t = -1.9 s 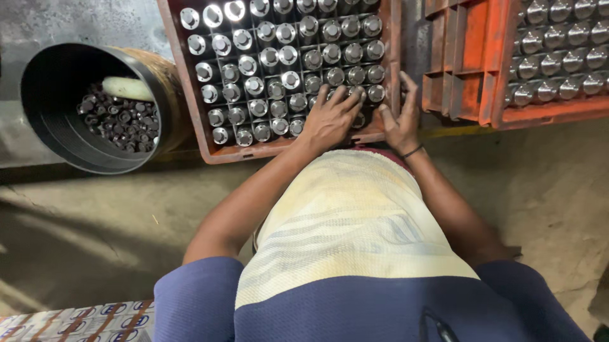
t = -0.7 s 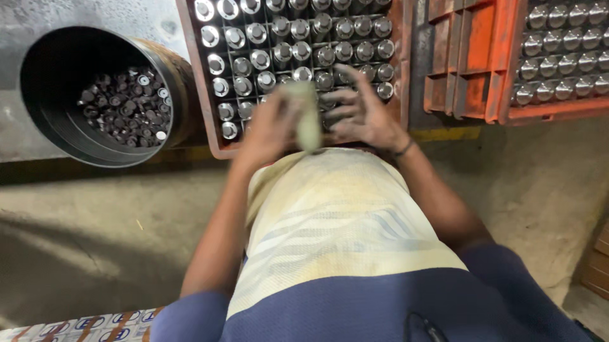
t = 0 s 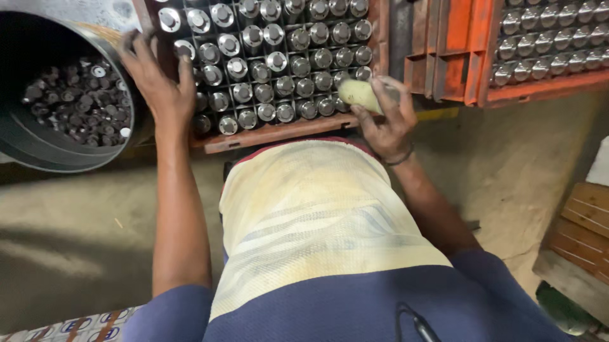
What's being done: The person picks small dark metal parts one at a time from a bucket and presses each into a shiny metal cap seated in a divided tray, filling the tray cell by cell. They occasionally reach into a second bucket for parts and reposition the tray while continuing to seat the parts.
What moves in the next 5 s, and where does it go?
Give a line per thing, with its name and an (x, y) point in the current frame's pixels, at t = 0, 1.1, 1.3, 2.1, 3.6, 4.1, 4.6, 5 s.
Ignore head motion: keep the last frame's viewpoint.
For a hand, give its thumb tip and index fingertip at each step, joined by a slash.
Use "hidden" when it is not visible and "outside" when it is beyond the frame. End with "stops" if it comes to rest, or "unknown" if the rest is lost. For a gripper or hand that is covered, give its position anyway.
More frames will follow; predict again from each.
pale plastic cylinder: (364, 95) (375, 78) (391, 54) (339, 24) outside outside outside outside
left hand: (183, 60)/(152, 32) (181, 62)/(138, 30) (179, 65)/(138, 30) (183, 56)/(136, 25) (186, 50)/(147, 26) (187, 51)/(149, 27) (189, 48)/(146, 25) (191, 46)/(151, 24)
right hand: (351, 111)/(367, 88) (362, 79)/(379, 54) (380, 64)/(412, 43) (327, 35)/(345, 5) outside outside outside outside

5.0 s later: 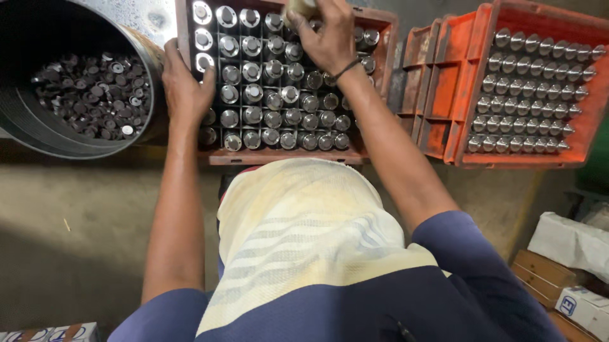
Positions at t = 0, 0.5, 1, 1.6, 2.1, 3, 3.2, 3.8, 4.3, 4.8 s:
pale plastic cylinder: (302, 9) (297, 30) (332, 44) (302, 60) (291, 93) (337, 106) (329, 122) (287, 118) (303, 140) (268, 121)
left hand: (209, 66)/(178, 39) (208, 69)/(173, 39) (207, 68)/(173, 40) (212, 70)/(177, 42) (215, 67)/(180, 38) (211, 68)/(179, 37) (211, 65)/(175, 36) (215, 61)/(187, 47) (222, 62)/(195, 40) (200, 40)/(188, 27)
right hand: (288, 16)/outside (286, 37)/(299, 20) (324, 51)/(340, 19) (293, 72)/(305, 37) (284, 109)/(287, 82) (329, 118)/(348, 96) (322, 136)/(327, 111) (291, 136)/(280, 119) (314, 154)/(298, 134) (265, 134)/(272, 106)

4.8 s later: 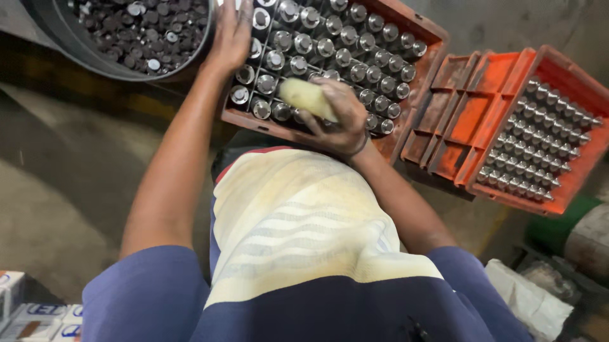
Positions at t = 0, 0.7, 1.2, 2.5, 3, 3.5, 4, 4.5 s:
pale plastic cylinder: (307, 99) (271, 106) (267, 59) outside outside outside (344, 9) (345, 35)
left hand: outside outside outside outside outside (258, 1)/outside (255, 5)/outside (253, 4)/outside
right hand: (297, 111)/(320, 84) (272, 128)/(268, 102) (264, 76)/(257, 35) outside outside outside (324, 20)/outside (334, 41)/(363, 7)

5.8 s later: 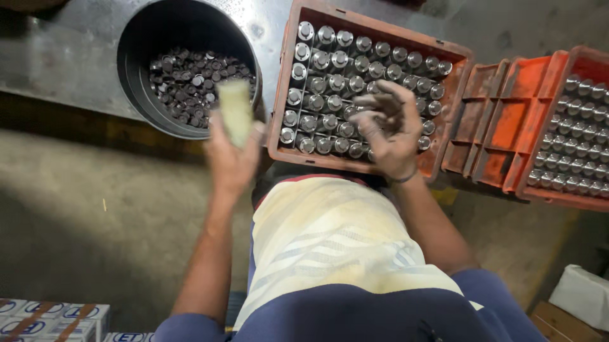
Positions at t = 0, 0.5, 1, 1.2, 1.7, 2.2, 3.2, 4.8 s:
pale plastic cylinder: (236, 112) (231, 92) (210, 16) (223, 16) stops
bucket of dark brown caps: (188, 69) (182, 65) (194, 5) (216, 1) stops
faded red tray of capped metal parts: (366, 95) (366, 95) (352, 86) (350, 85) (365, 85) (360, 125) (209, 187) outside
left hand: (260, 128)/(237, 109) (229, 89)/(216, 86) outside (241, 49)/(233, 45) (289, 58)/(267, 51) (296, 77)/(283, 87) (122, 156)/(129, 161) outside
right hand: (362, 117)/(378, 87) (387, 143)/(392, 132) (411, 128)/(427, 107) (409, 120)/(421, 102) (433, 91)/(430, 86) (446, 146)/(422, 144) (314, 201)/(307, 197) outside

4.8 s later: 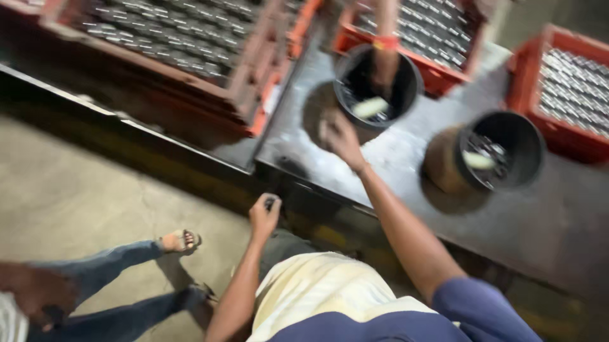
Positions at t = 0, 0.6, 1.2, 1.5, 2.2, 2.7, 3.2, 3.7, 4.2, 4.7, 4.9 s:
stack of orange crates of metal parts: outside outside outside outside outside outside outside (547, 231) (558, 233) (573, 235) (570, 236)
tape-wrapped bucket of black caps: (377, 89) (377, 89) (377, 89) (377, 89) (377, 89) (377, 89) (377, 89) (377, 89) (377, 89) (349, 96) (370, 147)
left hand: (279, 196)/(277, 194) (360, 239)/(357, 232) (473, 257)/(475, 248) (495, 248)/(492, 245) (603, 277)/(596, 284) (608, 280)/(594, 280) (525, 222)/(515, 227) (420, 193)/(395, 194) (433, 147)/(413, 139) (375, 130)/(363, 116) (399, 162)/(394, 151)
right hand: (321, 129)/(320, 125) outside outside outside outside outside outside outside outside outside outside

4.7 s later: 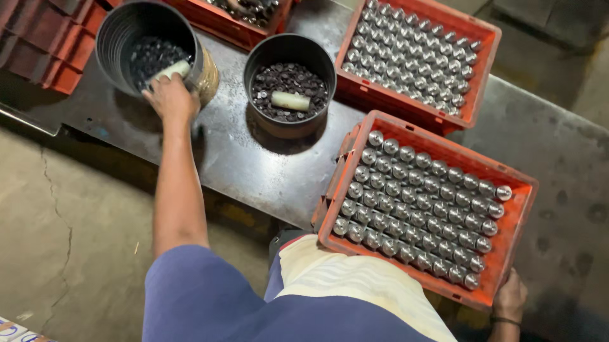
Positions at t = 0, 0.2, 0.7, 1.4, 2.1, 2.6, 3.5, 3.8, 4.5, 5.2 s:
bucket of dark brown caps: (289, 84) (289, 84) (289, 84) (267, 83) (181, 90) stops
tape-wrapped bucket of black caps: (155, 53) (185, 109) (284, 176) (280, 180) stops
pale plastic cylinder: (173, 72) (173, 72) (173, 72) (173, 72) (173, 72) (173, 72) (273, 171) (276, 176) stops
handful of small black caps: hidden hidden hidden hidden hidden hidden hidden hidden (271, 182) (386, 234)
left hand: (196, 92)/(179, 77) (226, 127)/(220, 115) (325, 185)/(321, 176) (271, 127)/(255, 122) (330, 197)/(327, 172) (323, 157)/(319, 146) (274, 182)/(270, 162) (292, 207)/(292, 178) (283, 176)/(274, 179) (415, 229)/(406, 224)
right hand: (512, 264)/(502, 260) (507, 267)/(501, 262) (503, 261)/(500, 258) (499, 262)/(495, 254) (511, 290)/(472, 253) (409, 255)/(439, 202) (395, 252)/(405, 236) (394, 253)/(405, 238) (393, 252)/(403, 236) (392, 222)/(380, 211)

